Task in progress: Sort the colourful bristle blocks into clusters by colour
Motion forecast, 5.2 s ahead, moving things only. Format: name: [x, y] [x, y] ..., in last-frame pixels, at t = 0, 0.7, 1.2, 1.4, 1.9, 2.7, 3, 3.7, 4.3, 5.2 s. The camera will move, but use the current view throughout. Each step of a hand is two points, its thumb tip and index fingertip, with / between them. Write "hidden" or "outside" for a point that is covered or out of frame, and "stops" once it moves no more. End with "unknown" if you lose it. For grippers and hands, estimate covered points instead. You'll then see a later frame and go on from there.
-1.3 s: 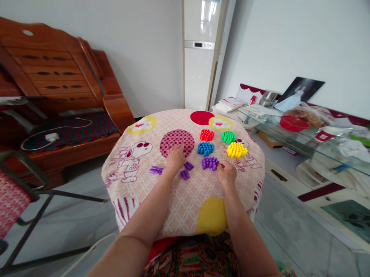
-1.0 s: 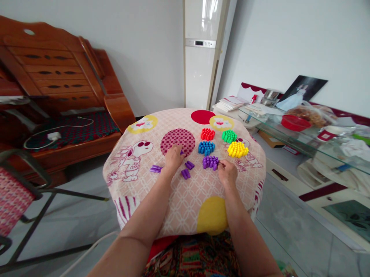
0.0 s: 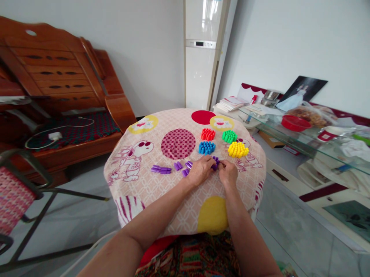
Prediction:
purple block: [178, 165] [178, 162] [186, 154] [197, 157] [202, 163] hidden hidden hidden hidden hidden
purple block: [189, 165] [189, 165] [189, 165] [189, 165] [189, 165] [199, 165] [205, 165] [202, 163] hidden hidden
purple block: [185, 172] [185, 172] [185, 172] [185, 172] [185, 172] [185, 172] [185, 172] [185, 172] [196, 172] [203, 167]
left hand: [212, 170]/[216, 167] [184, 166]/[183, 164] [191, 155]/[191, 155] [198, 157]/[199, 159] [193, 154]/[194, 154] [198, 164]/[198, 161] [208, 170]/[211, 167] [199, 163]/[198, 162] [193, 173]/[194, 171] [202, 172]/[204, 170]

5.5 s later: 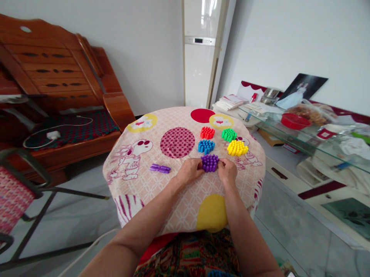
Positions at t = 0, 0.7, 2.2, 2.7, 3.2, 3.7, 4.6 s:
purple block: [165, 169] [167, 166] [200, 166] hidden hidden hidden hidden
purple block: [155, 167] hidden [162, 164] [208, 159] hidden hidden hidden
left hand: [201, 170]/[201, 169] [166, 170]/[169, 168] [163, 166]/[164, 165] [209, 164]/[210, 157] [199, 157]/[204, 148] [199, 171]/[204, 158] [210, 167]/[210, 155]
right hand: [221, 162]/[218, 161] [221, 163]/[218, 162] [222, 162]/[218, 160] [221, 160]/[217, 161] [225, 160]/[222, 166] [222, 161]/[221, 168] [230, 158]/[227, 159]

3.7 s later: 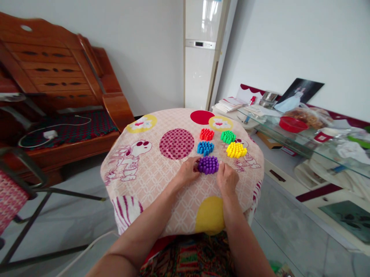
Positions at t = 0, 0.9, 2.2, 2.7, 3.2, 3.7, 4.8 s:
purple block cluster: [208, 165] [210, 164] [180, 164] [182, 167] hidden hidden hidden
blue block cluster: [205, 148] [205, 148] [181, 159] [180, 158] [181, 159] hidden hidden
red block cluster: [207, 135] [207, 135] [207, 135] [183, 134] [183, 133] hidden hidden
green block cluster: [228, 137] [228, 137] hidden [196, 144] [194, 143] [192, 144] hidden
left hand: [197, 172]/[203, 160] [209, 169]/[209, 156] [171, 137]/[171, 134] [173, 131]/[175, 129] [176, 120]/[181, 123] [181, 147]/[185, 144] [169, 132]/[170, 129]
right hand: [221, 163]/[219, 170] [229, 160]/[226, 161] unknown

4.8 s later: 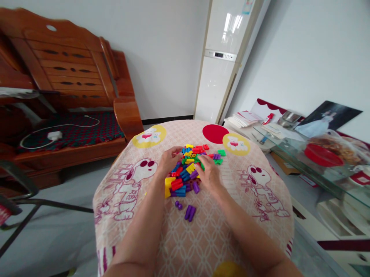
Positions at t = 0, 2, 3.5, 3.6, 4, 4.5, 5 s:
green block: hidden hidden [222, 156] [227, 156] [247, 155] stops
left hand: [181, 154]/[182, 148] [255, 190]/[255, 193] [170, 152]/[169, 151] stops
right hand: [197, 164]/[197, 156] [207, 164]/[203, 161] [223, 157]/[222, 155] unknown

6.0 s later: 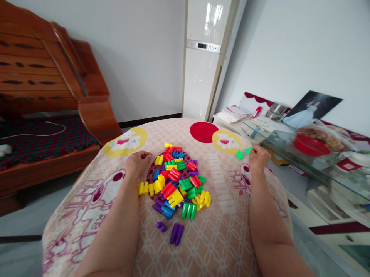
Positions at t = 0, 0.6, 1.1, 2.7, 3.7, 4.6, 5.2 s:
green block: [249, 151] [244, 152] [238, 154] hidden hidden hidden hidden
green block: [181, 165] [181, 165] [179, 164] [232, 156] [236, 155] [238, 156] hidden
green block: hidden hidden [170, 165] [170, 165] [170, 165] [184, 160] [236, 154]
right hand: [252, 150]/[249, 149] [232, 146]/[228, 142] [179, 171]/[171, 168] [237, 157]/[235, 155] [238, 154]/[238, 153] [190, 159]/[188, 159] [240, 153]/[239, 155]

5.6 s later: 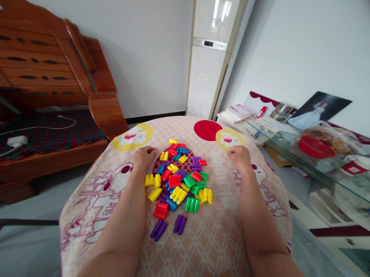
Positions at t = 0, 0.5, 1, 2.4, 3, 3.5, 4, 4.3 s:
green block: [190, 179] [190, 179] [192, 172] hidden hidden hidden hidden hidden
green block: hidden hidden hidden [189, 171] [189, 169] [189, 164] [195, 166] [196, 168]
right hand: [228, 155]/[226, 156] [196, 170]/[193, 166] [198, 169]/[199, 169] [194, 173]/[193, 170] [193, 165]/[194, 168] [193, 167]/[194, 169] [198, 160]/[196, 164] [195, 165]/[195, 166]

